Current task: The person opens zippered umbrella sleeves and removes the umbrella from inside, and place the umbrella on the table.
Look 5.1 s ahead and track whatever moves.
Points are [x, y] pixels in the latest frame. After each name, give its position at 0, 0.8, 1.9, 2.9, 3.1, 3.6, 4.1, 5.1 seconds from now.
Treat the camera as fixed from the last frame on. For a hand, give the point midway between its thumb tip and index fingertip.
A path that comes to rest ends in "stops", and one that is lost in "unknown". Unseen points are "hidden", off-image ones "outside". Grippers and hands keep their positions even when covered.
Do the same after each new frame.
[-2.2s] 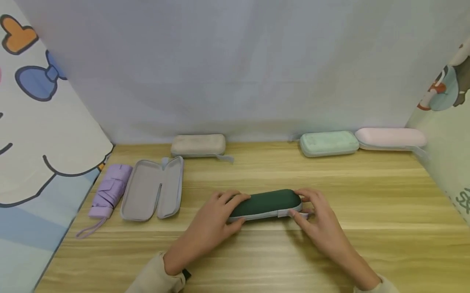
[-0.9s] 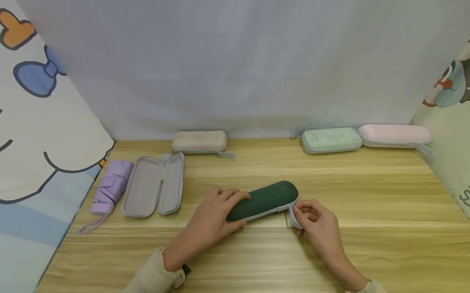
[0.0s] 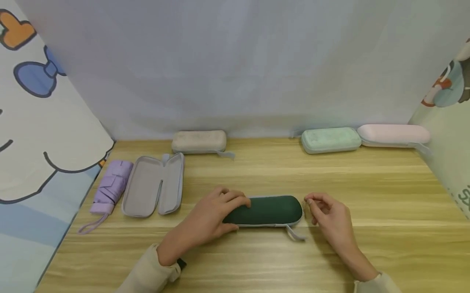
dark green zippered umbrella case: [263, 211] [262, 210] [263, 215] [264, 219] [264, 220] [262, 219] [263, 219] [227, 222]
left hand: [242, 213] [242, 211] [245, 214] [247, 215] [247, 215] [248, 214] [245, 210] [235, 192]
right hand: [299, 197] [294, 208] [297, 203] [276, 196] [271, 195] [255, 193] [253, 195] [243, 211]

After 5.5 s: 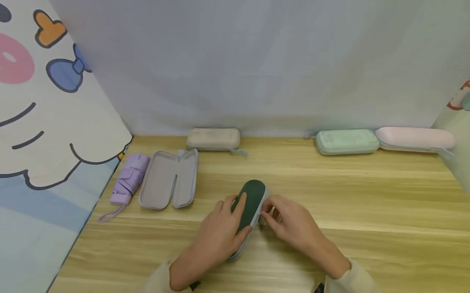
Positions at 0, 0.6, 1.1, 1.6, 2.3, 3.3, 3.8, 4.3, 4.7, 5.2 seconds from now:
left hand: [245, 207] [247, 208] [248, 209] [248, 209] [249, 211] [250, 213] [249, 214] [250, 217] [250, 220] [252, 222]
right hand: [259, 210] [266, 209] [267, 206] [268, 207] [276, 202] [276, 201] [278, 202] [282, 196] stops

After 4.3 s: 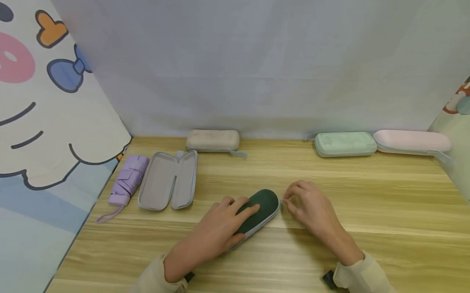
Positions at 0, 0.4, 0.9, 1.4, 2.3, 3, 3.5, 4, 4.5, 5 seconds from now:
dark green zippered umbrella case: [243, 221] [244, 221] [244, 220] [242, 217] [242, 219] [250, 226] stops
left hand: [250, 218] [249, 221] [251, 223] [249, 218] [244, 222] [249, 220] [254, 226] stops
right hand: [281, 198] [282, 197] [282, 200] [281, 206] [281, 202] [270, 207] [270, 208] [266, 206] [252, 201] [243, 199]

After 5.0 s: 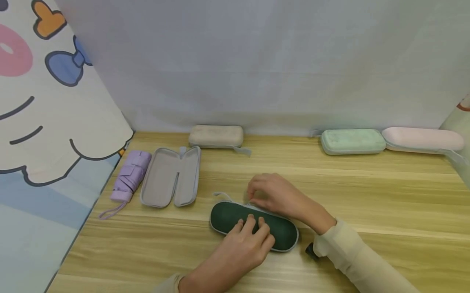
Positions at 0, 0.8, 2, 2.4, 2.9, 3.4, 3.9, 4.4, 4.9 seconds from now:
dark green zippered umbrella case: [254, 227] [250, 225] [257, 221] [266, 217] [269, 209] [270, 207] [275, 207] [274, 208] [273, 211]
dark green folded umbrella: hidden hidden hidden hidden hidden [269, 211] [269, 211] [267, 216] [267, 221]
left hand: [258, 229] [256, 226] [240, 214] [250, 206] [250, 214] [253, 216] [257, 202] [263, 210] [264, 216]
right hand: [247, 198] [238, 199] [263, 218] [272, 208] [274, 202] [279, 196] [293, 194] [289, 194] [290, 191]

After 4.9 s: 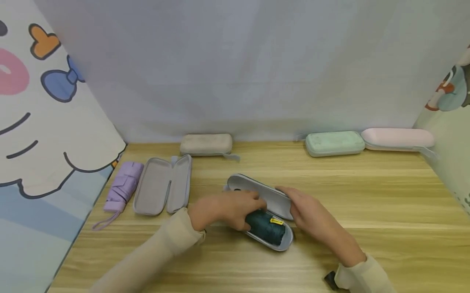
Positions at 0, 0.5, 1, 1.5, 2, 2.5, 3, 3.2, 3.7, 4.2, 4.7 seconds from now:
dark green zippered umbrella case: [262, 212] [269, 219] [280, 215] [288, 214] [288, 214] [288, 215] [287, 215] [288, 215] [287, 215] [288, 214] [292, 203]
dark green folded umbrella: [256, 221] [262, 227] [234, 184] [222, 183] [219, 188] stops
beige zippered umbrella case: [206, 145] [206, 145] [206, 145] [206, 145] [206, 145] [206, 145] [206, 145] [206, 145] [206, 145] [206, 144] [206, 133]
left hand: [254, 217] [257, 221] [231, 184] [221, 175] [217, 174] [213, 173] [212, 163] [214, 150] [218, 143] [216, 143] [213, 135]
right hand: [277, 192] [279, 193] [292, 190] [298, 189] [298, 189] [298, 190] [297, 191] [297, 190] [298, 191] [299, 190] [304, 180]

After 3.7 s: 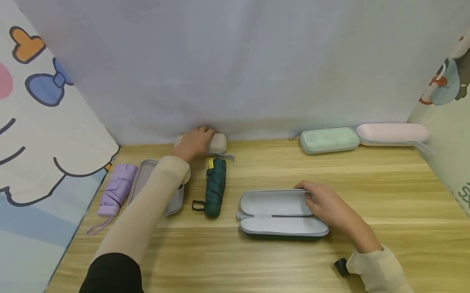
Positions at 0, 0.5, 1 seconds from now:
dark green zippered umbrella case: [283, 214] [284, 213] [287, 202]
beige zippered umbrella case: [201, 145] [201, 144] [200, 133]
left hand: [212, 143] [211, 143] [207, 135]
right hand: [293, 189] [295, 188] [299, 178]

